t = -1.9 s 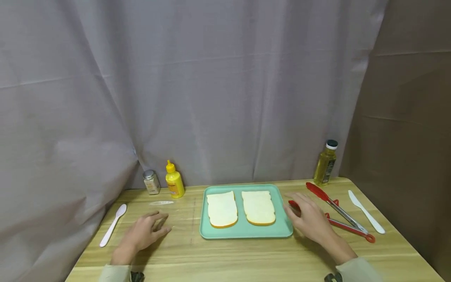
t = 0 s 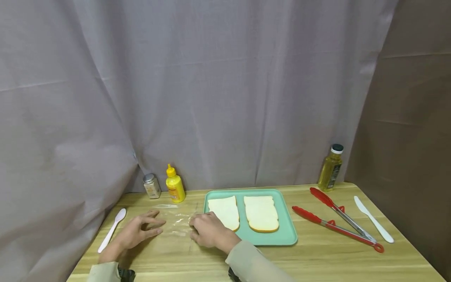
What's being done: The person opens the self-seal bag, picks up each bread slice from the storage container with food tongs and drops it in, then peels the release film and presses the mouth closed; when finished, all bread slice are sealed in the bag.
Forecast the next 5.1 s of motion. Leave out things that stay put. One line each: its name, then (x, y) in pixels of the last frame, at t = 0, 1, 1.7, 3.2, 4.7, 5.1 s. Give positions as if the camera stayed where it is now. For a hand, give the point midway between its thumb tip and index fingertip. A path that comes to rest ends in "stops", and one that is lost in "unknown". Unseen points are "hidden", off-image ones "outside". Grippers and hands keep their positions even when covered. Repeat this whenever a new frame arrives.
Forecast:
red-tipped metal food tongs: (341, 222) (341, 222) (341, 222) (338, 221) (338, 215) (331, 213)
left hand: (172, 225) (167, 216) stops
right hand: (199, 231) (205, 229) (202, 216) (334, 202) (338, 213) (331, 212)

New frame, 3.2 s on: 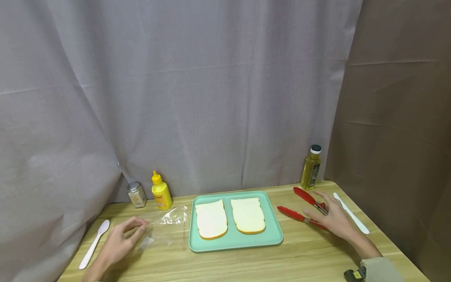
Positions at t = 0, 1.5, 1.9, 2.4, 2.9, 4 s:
red-tipped metal food tongs: (317, 215) (317, 211) (310, 209) (292, 213) (277, 226) (273, 229)
right hand: (315, 199) (320, 209) (314, 209) (298, 218) (285, 229) (281, 232)

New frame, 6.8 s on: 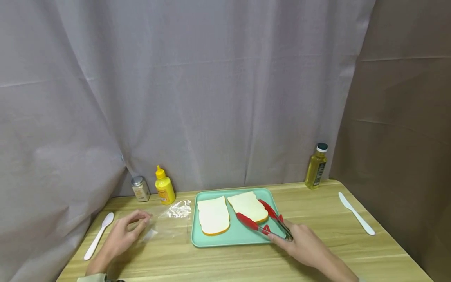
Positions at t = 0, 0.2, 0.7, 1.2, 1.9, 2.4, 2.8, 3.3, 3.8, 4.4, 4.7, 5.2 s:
red-tipped metal food tongs: (274, 226) (274, 223) (273, 214) (258, 214) (240, 224) (232, 228) (224, 226) (216, 225) (211, 225) (202, 226) (197, 226) (190, 227)
white bread slice: (247, 208) (246, 205) (244, 194) (224, 198) (203, 215) (195, 224) (188, 224) (179, 225) (174, 227) (168, 227) (163, 227) (159, 229)
right hand: (279, 230) (279, 226) (280, 215) (266, 215) (248, 221) (242, 226) (235, 225) (226, 224) (220, 224) (212, 224) (206, 224) (201, 224)

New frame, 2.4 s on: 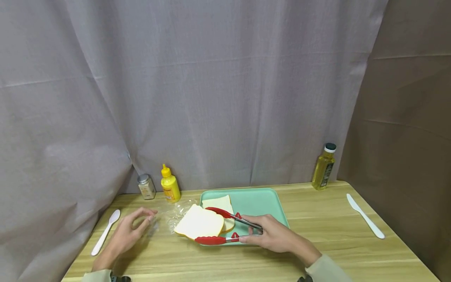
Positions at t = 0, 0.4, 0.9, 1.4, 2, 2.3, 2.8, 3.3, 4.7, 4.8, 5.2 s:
red-tipped metal food tongs: (237, 228) (229, 225) (220, 224) (215, 224) (206, 225) (202, 225) (195, 226) (190, 224) (215, 223) (218, 223) (231, 223)
white bread slice: (199, 223) (193, 223) (184, 224) (179, 225) (173, 225) (168, 225) (164, 227) (161, 223) (162, 227) stops
right hand: (247, 226) (240, 225) (231, 223) (225, 224) (217, 223) (211, 223) (205, 223) (200, 222) (224, 222) (227, 222) (240, 221)

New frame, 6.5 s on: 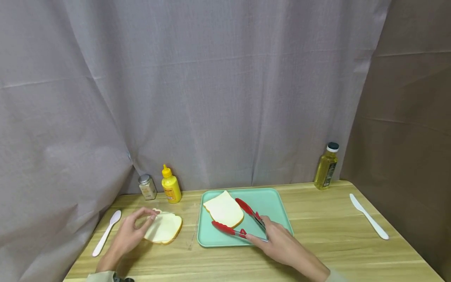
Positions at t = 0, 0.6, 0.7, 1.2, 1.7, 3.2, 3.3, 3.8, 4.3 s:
red-tipped metal food tongs: (252, 227) (252, 222) (253, 221) (256, 219) (249, 221) (221, 229) (220, 229) (216, 228) (210, 229)
white bread slice: (223, 209) (225, 209) (225, 208) (227, 208) (217, 211) (190, 226) (188, 225) (184, 225) (178, 225)
right hand: (260, 225) (260, 220) (260, 219) (264, 217) (258, 219) (231, 227) (229, 227) (226, 226) (221, 226)

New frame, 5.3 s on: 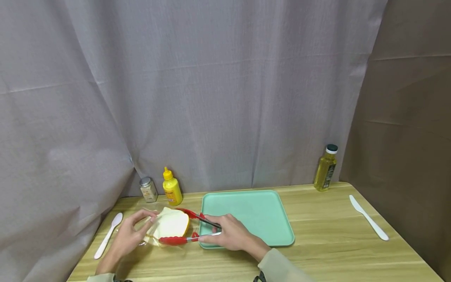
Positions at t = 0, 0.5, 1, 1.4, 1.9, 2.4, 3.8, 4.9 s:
red-tipped metal food tongs: (199, 229) (196, 230) (190, 229) (191, 228) (194, 226) (212, 224) (305, 204) (328, 215)
right hand: (209, 226) (205, 228) (199, 226) (201, 225) (203, 224) (222, 223) (314, 205) (337, 215)

